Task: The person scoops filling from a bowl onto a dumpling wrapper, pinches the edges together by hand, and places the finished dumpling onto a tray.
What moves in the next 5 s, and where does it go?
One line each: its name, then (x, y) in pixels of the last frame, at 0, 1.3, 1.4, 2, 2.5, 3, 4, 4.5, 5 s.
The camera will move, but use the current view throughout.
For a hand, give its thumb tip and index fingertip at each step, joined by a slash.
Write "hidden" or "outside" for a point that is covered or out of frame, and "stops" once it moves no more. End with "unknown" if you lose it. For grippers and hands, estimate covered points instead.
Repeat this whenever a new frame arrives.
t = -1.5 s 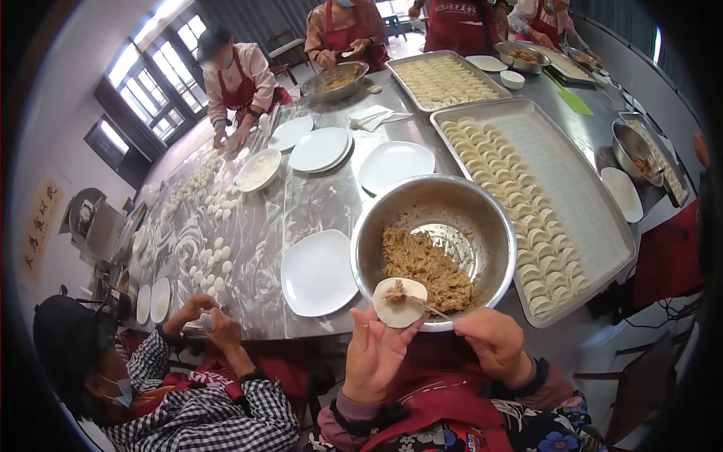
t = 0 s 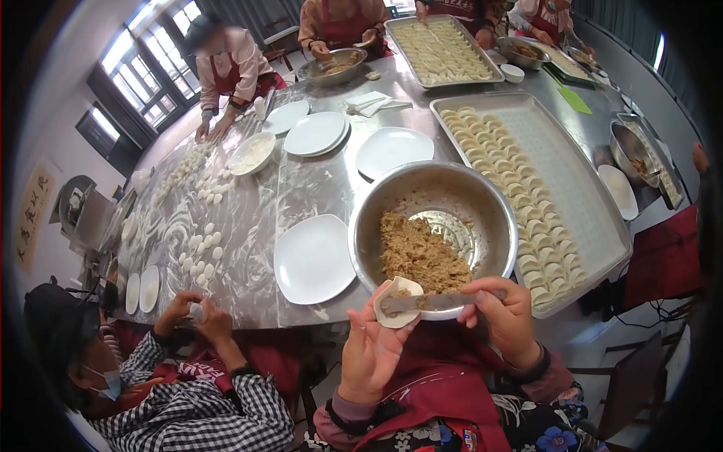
flat metal filling spatula: (435, 302) (466, 278) (470, 280) (457, 270) (434, 312) (433, 300) (458, 283) (494, 293) (494, 284)
round white dumpling wrapper: (398, 303) (330, 308) (333, 308) (346, 309) (397, 298) (390, 304) (381, 304) (354, 307) (424, 317)
left hand: (346, 308)/(387, 282) (294, 318)/(321, 296) (297, 318)/(322, 297) (308, 320)/(334, 298) (351, 303)/(387, 280) (341, 309)/(381, 284) (326, 310)/(366, 285) (312, 317)/(344, 294) (376, 316)/(414, 297)
right hand: (481, 295)/(467, 291) (490, 282)/(482, 277) (493, 282)/(486, 277) (491, 270)/(481, 266) (468, 332)/(459, 321) (472, 291)/(457, 288) (511, 289)/(496, 281) (511, 297)/(505, 289) (496, 303)/(504, 280)

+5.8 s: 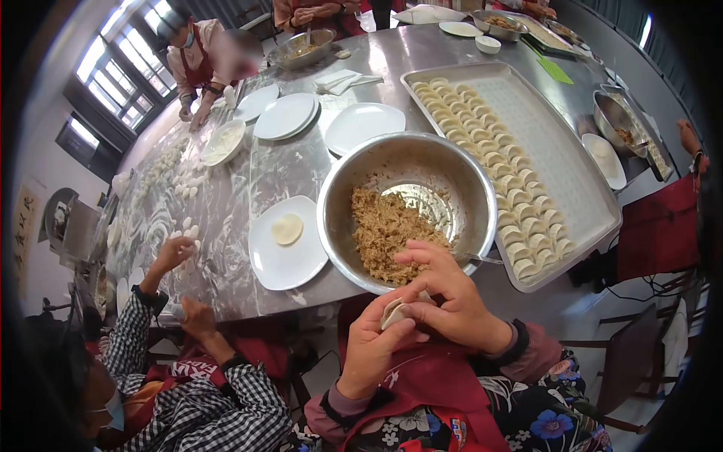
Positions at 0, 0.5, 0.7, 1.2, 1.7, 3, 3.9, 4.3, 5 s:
left hand: (410, 322)/(407, 289) (393, 325)/(380, 288) (393, 322)/(380, 288) (400, 322)/(391, 295) (400, 319)/(399, 296) (411, 325)/(411, 298) (412, 326)/(410, 294) (399, 318)/(390, 285) (400, 318)/(388, 282)
right hand: (411, 309)/(409, 300) (416, 313)/(412, 297) (415, 312)/(415, 296) (415, 313)/(421, 303) (419, 309)/(424, 299) (416, 318)/(422, 310) (418, 311)/(424, 300) (414, 316)/(418, 307) (411, 314)/(414, 307)

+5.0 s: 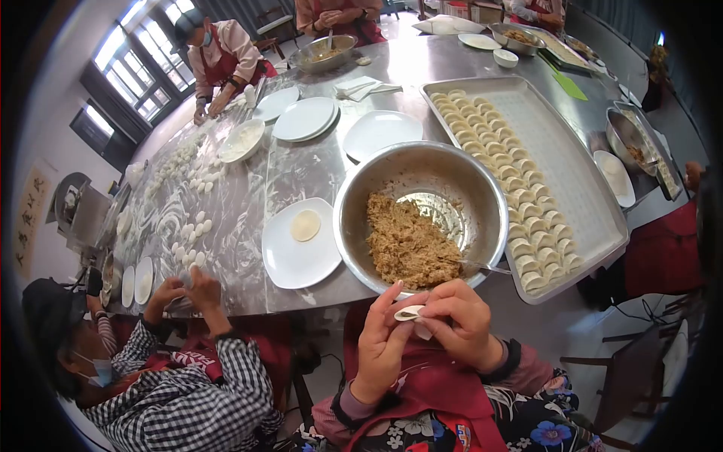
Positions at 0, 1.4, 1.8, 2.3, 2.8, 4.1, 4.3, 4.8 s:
round white dumpling wrapper: (413, 316) (406, 313) (406, 314) (406, 323) (406, 321) (430, 297) (429, 305) (421, 309)
left hand: (410, 321)/(401, 285) (407, 323)/(398, 287) (401, 324)/(395, 292) (411, 328)/(409, 304) (415, 327)/(404, 301) (384, 300)/(422, 272) (386, 300)/(424, 274) (386, 298)/(427, 282)
right hand: (421, 317)/(425, 310) (406, 309)/(407, 300) (404, 319)/(401, 302) (406, 329)/(398, 321) (415, 320)/(408, 313) (440, 291)/(434, 267) (438, 293)/(430, 280) (425, 303)/(414, 290)

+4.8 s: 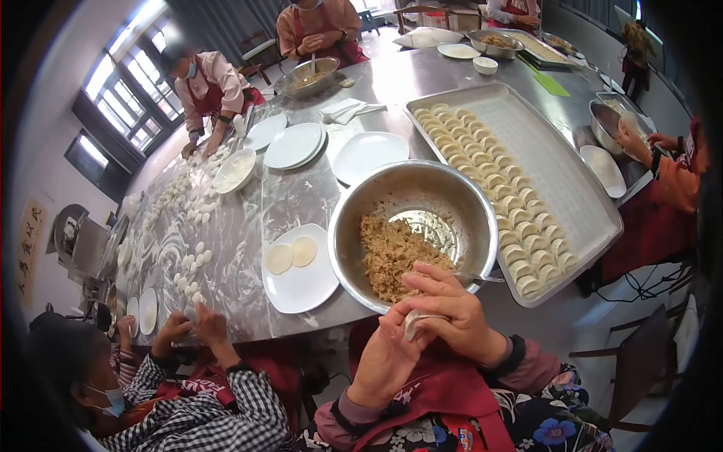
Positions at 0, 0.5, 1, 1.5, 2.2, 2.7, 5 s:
round white dumpling wrapper: (416, 324) (416, 338) hidden hidden (427, 319) (441, 315) hidden
left hand: (381, 317)/(420, 298) (391, 315)/(434, 304) (398, 317)/(437, 308) (414, 316)/(442, 304) (404, 314)/(439, 294) (410, 305)/(453, 290) unknown
right hand: (419, 318)/(407, 307) (421, 337)/(412, 333) (420, 348)/(418, 341) (428, 345)/(424, 336) (442, 322)/(431, 311) (463, 309)/(455, 291) unknown

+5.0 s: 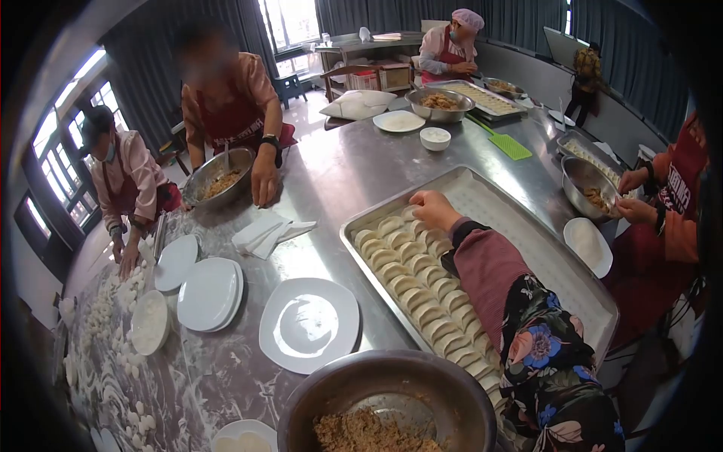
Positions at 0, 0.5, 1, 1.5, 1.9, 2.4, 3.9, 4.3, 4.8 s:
round white dumpling wrapper: hidden hidden hidden (232, 445) (232, 445) outside outside outside outside

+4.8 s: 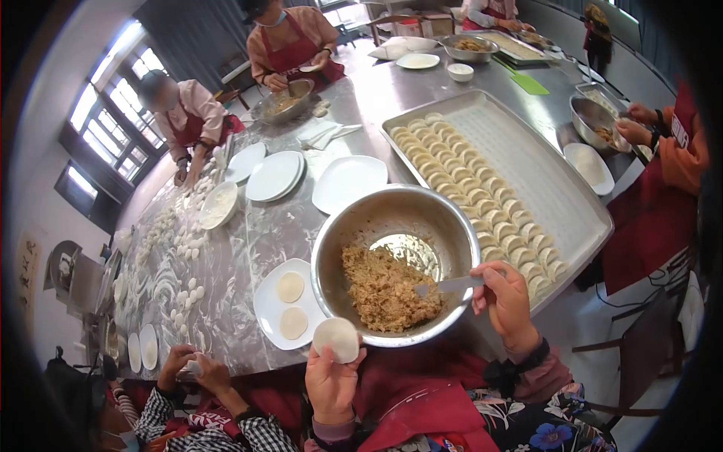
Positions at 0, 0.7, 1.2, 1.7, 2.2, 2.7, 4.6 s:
flat metal filling spatula: (458, 284) (399, 338) (415, 322) (422, 313) (420, 319) (430, 303) hidden
round white dumpling wrapper: (336, 340) (363, 314) (372, 332) (388, 340) (385, 335) (395, 335) hidden
left hand: (321, 347)/(328, 327) (311, 331)/(355, 297) (313, 337)/(358, 313) (333, 339)/(383, 320) (337, 349)/(375, 318) (341, 343)/(384, 316) unknown
right hand: (490, 269)/(474, 271) (426, 367)/(410, 364) (469, 283)/(454, 288) (458, 273)/(449, 278) (453, 295)/(443, 297) (461, 269)/(452, 275) unknown

